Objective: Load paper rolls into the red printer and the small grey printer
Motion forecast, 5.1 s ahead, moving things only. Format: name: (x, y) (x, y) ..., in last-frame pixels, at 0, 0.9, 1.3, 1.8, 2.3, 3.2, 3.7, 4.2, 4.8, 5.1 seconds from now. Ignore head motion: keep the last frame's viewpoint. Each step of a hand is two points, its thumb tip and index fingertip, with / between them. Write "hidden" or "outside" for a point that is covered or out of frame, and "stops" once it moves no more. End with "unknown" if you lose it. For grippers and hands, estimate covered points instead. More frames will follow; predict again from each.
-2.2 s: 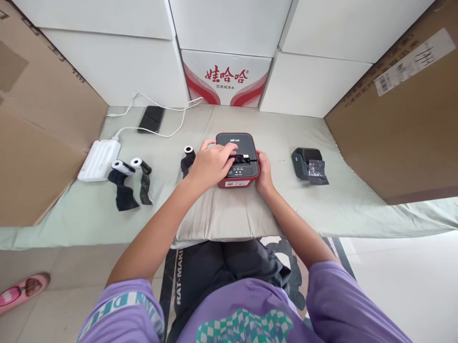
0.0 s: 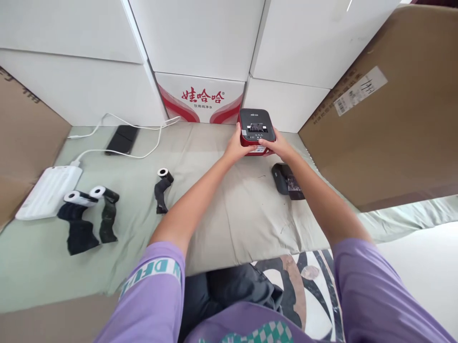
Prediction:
small grey printer: (286, 179) (287, 179) (273, 183) (217, 182) (217, 181) (217, 180) (215, 183) (215, 173) (216, 180) (217, 182)
black paper roll with white end: (165, 177) (165, 177) (165, 177) (165, 177) (165, 177) (165, 177) (165, 176) (165, 175) (221, 156) (225, 154)
black paper roll with white end: hidden hidden hidden hidden hidden (219, 170) (155, 152) (135, 183) stops
right hand: (257, 140)/(260, 127) (301, 171)/(295, 169) (292, 168)/(279, 166) (230, 170)/(227, 164) (232, 171)/(227, 165) (220, 175)/(218, 169) (148, 140)/(157, 143) (150, 175)/(154, 171) (223, 160)/(229, 154) (226, 157)/(233, 155)

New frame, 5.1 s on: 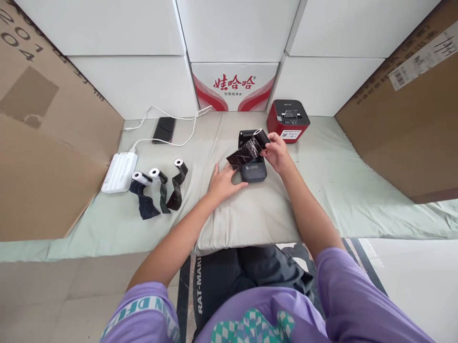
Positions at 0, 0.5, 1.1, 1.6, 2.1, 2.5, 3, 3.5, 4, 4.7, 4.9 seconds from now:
small grey printer: (253, 167) (253, 165) (251, 163) (253, 164) (253, 164) (254, 165) (254, 167) (254, 164) (304, 155) (301, 162) (301, 162)
black paper roll with white end: (260, 139) (266, 141) (274, 138) (258, 151) (254, 157) (252, 157) hidden hidden hidden hidden hidden
right hand: (263, 142)/(269, 140) (270, 141)/(265, 139) (268, 150)/(272, 134) (257, 155)/(256, 145) (256, 160)/(246, 155) (266, 140)/(261, 131) (257, 159)/(250, 148) (248, 176)/(255, 155) (288, 165)/(305, 153) (272, 125)/(302, 107) (272, 125)/(301, 107)

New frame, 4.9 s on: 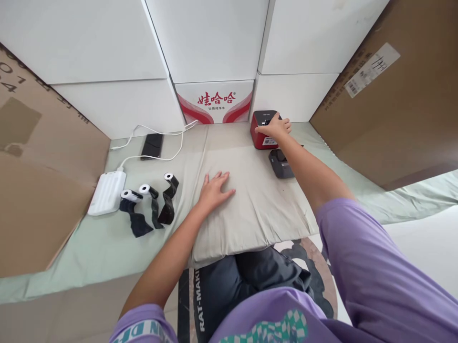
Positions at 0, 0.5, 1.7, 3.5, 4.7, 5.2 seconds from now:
red printer with dark lid: (266, 130) (232, 175) (233, 179) hidden (230, 183) (231, 183)
black paper roll with white end: (171, 180) (171, 180) (171, 180) (233, 157) (235, 188) hidden
thin black paper roll: hidden hidden (235, 177) (184, 182) stops
left hand: (232, 191)/(230, 174) (214, 171)/(216, 159) (216, 181)/(209, 155) unknown
right hand: (254, 134)/(278, 116) (224, 191)/(247, 157) (244, 171)/(238, 170) (227, 166)/(230, 154) (245, 172)/(241, 172) (247, 175)/(242, 165)

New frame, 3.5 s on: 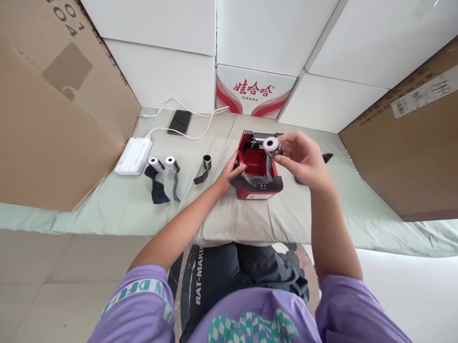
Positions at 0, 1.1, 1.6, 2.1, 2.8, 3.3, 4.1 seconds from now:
red printer with dark lid: hidden (260, 172) (258, 173) (260, 173) (284, 138) (304, 133) (304, 133)
small grey printer: (309, 169) (309, 169) (309, 169) (309, 169) (309, 169) (309, 169) (293, 172)
black paper roll with white end: (272, 147) (259, 179) hidden hidden hidden hidden hidden
right hand: (265, 154)/(268, 143) (273, 165)/(268, 165) (272, 170)/(269, 159) (266, 184)/(276, 168) (279, 156)/(297, 133) (303, 145)/(315, 126) (307, 170)/(298, 164)

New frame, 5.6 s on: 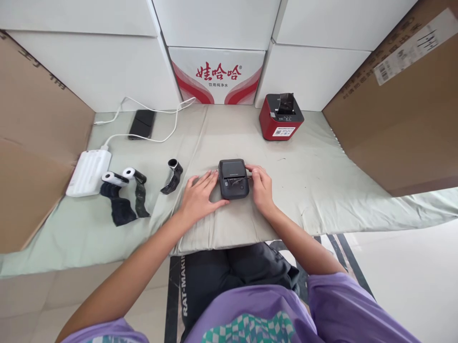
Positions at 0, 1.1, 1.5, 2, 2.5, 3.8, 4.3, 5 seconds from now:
small grey printer: (233, 178) (232, 175) (233, 175) (233, 175) (232, 175) (232, 177) (232, 179) (230, 167)
black paper roll with white end: hidden (232, 166) (232, 165) (233, 166) (232, 166) (233, 163) (170, 138) (157, 161)
right hand: (254, 167)/(243, 167) (235, 170)/(233, 164) (234, 164)/(233, 164) (235, 169)/(232, 164) (246, 177)/(243, 173) (237, 169)/(234, 162) (156, 145)/(161, 135) (133, 173)/(130, 171)

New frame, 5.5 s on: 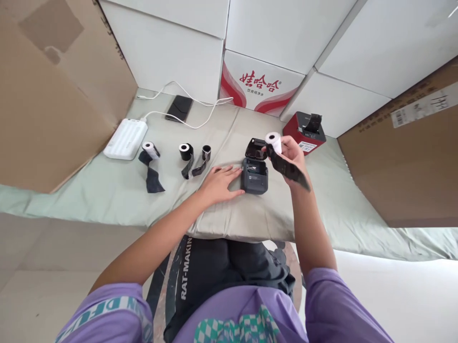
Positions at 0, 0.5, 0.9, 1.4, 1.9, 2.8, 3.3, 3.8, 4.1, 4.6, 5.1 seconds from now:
red printer with dark lid: (306, 132) (306, 132) (306, 132) (306, 132) (306, 132) (306, 132) (306, 132) (296, 129) (258, 160) (254, 167) (253, 164)
small grey printer: (255, 173) (255, 174) (256, 175) (254, 176) (256, 175) (308, 175) stops
white paper roll with dark tail: (274, 143) (256, 165) (255, 168) hidden hidden hidden hidden hidden hidden hidden hidden
left hand: (243, 191)/(243, 171) (242, 190)/(244, 172) (241, 189)/(242, 171) (241, 189)/(242, 172) (240, 188)/(242, 172) (237, 188)/(241, 173) (285, 145)/(279, 138) unknown
right hand: (261, 151)/(266, 145) (260, 168)/(257, 163) (270, 154)/(266, 146) (260, 170)/(257, 158) (263, 181)/(261, 172) (303, 181)/(319, 174) (324, 131)/(323, 134) (308, 135)/(303, 133) (278, 170)/(267, 161) (281, 165)/(269, 160) (274, 143)/(267, 144)

